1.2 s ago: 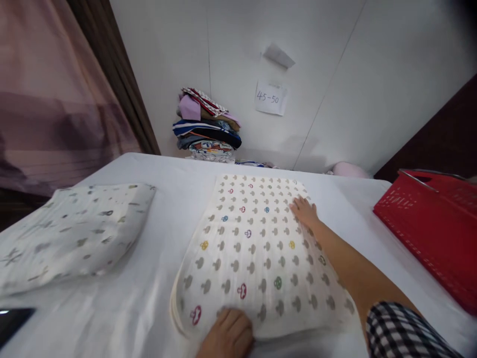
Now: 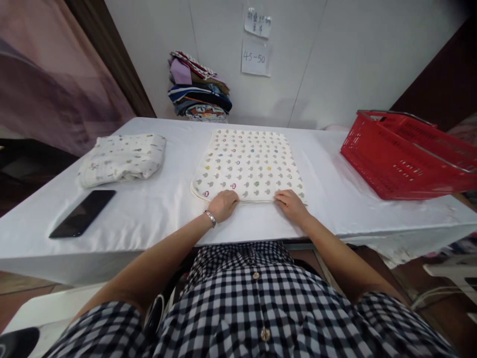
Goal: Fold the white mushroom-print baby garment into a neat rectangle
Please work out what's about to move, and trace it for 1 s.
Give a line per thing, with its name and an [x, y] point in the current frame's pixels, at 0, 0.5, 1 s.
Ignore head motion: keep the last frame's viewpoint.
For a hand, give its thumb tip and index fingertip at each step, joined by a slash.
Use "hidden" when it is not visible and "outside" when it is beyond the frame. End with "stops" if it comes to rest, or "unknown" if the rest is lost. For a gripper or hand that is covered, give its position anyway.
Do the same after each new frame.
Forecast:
left hand: [237, 201]/[238, 204] [254, 201]/[254, 202] [256, 200]/[255, 203]

